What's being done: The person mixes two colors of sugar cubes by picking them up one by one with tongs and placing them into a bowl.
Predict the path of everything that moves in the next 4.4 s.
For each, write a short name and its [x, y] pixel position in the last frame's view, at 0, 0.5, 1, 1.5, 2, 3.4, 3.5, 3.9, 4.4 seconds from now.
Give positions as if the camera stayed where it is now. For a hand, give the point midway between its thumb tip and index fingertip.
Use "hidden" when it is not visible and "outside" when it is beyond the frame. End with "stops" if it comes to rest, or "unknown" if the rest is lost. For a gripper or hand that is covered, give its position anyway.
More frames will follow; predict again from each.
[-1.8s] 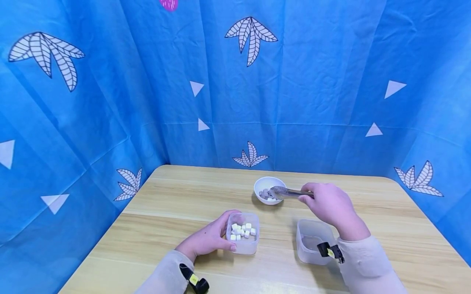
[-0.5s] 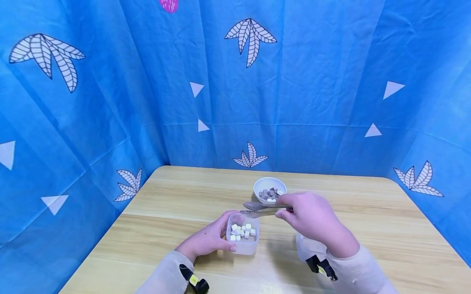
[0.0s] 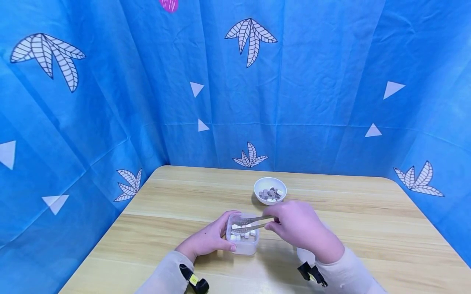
metal tongs: [255, 223] [252, 227] [252, 227] [252, 228] [256, 219] [293, 190] [293, 190] [294, 191] [282, 195]
white sugar cube: [235, 227] [235, 227] [235, 227] [235, 227] [236, 222] [278, 190] [278, 190] hidden hidden
right hand: [261, 224] [259, 228] [258, 229] [259, 230] [262, 221] [300, 196] [300, 197] [301, 197] [290, 199]

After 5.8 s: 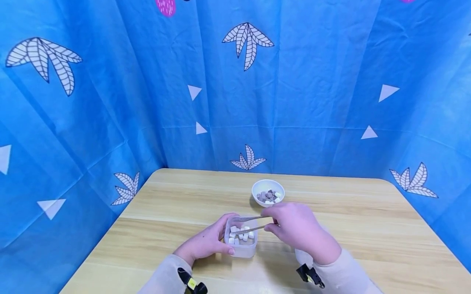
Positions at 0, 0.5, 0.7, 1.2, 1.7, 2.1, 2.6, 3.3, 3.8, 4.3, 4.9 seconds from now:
metal tongs: [252, 225] [251, 227] [251, 227] [252, 225] [261, 215] [275, 200] [287, 199] [285, 196] [269, 210] [256, 224] [249, 232]
white sugar cube: [233, 229] [233, 229] [233, 229] [234, 227] [241, 217] [255, 200] [271, 199] hidden hidden hidden hidden
right hand: [260, 223] [258, 227] [257, 228] [260, 228] [269, 218] [283, 206] [293, 205] [290, 203] [276, 211] [264, 225] [255, 235]

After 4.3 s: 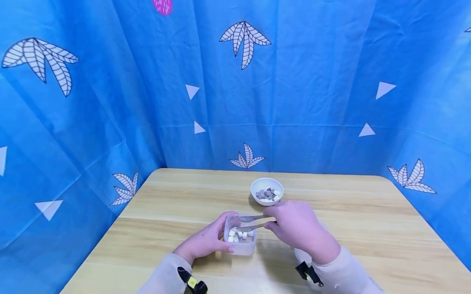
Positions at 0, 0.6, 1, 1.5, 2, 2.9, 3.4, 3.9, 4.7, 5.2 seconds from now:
metal tongs: [255, 222] [247, 230] [247, 231] [247, 230] [248, 229] [276, 193] [286, 192] [289, 191] [267, 206] [252, 221]
white sugar cube: [232, 234] [232, 233] [233, 233] [232, 232] [231, 232] [257, 191] [263, 192] [271, 193] stops
right hand: [262, 223] [253, 233] [254, 235] [254, 235] [255, 231] [283, 198] [294, 197] [295, 196] [274, 207] [259, 221]

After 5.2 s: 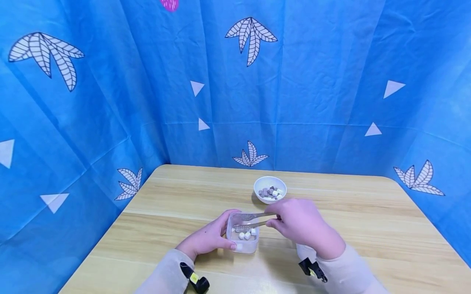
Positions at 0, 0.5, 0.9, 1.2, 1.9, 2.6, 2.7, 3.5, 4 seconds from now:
metal tongs: [255, 220] [252, 226] [253, 225] [252, 228] [255, 218] [280, 192] [280, 192] [287, 189] [269, 208]
white sugar cube: [238, 228] [238, 228] [238, 228] [238, 230] [239, 223] [263, 193] [264, 193] hidden hidden
right hand: [263, 220] [257, 228] [259, 228] [256, 230] [261, 221] [287, 200] [289, 199] [292, 196] [277, 210]

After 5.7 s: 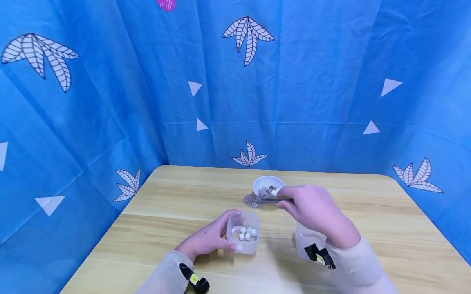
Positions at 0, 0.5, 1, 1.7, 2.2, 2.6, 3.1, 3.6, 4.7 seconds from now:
metal tongs: [268, 198] [283, 186] [284, 187] [275, 194] [258, 223] [252, 231] [251, 230] [253, 223] [284, 188]
white sugar cube: [250, 200] [268, 184] [269, 187] hidden hidden hidden hidden hidden hidden
white sugar cube: hidden hidden hidden [242, 236] [241, 236] [240, 236] [239, 235] [238, 232] [269, 189]
right hand: [275, 205] [289, 192] [291, 193] [281, 199] [266, 221] [258, 235] [256, 234] [258, 224] [292, 193]

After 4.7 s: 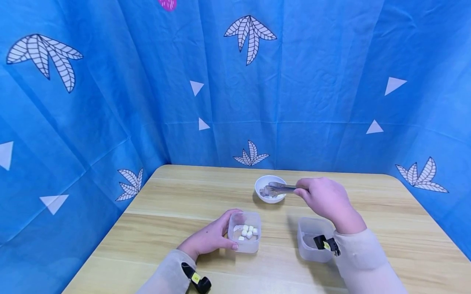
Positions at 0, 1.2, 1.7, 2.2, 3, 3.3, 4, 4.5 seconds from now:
metal tongs: [286, 189] [268, 209] [256, 228] [252, 231] [268, 197] [276, 189] [282, 197] [280, 212]
white sugar cube: [241, 238] [241, 238] [240, 237] [239, 235] [250, 197] [259, 188] [265, 220] [265, 220]
right hand: [293, 193] [275, 208] [263, 229] [260, 233] [276, 202] [283, 194] [286, 201] [287, 213]

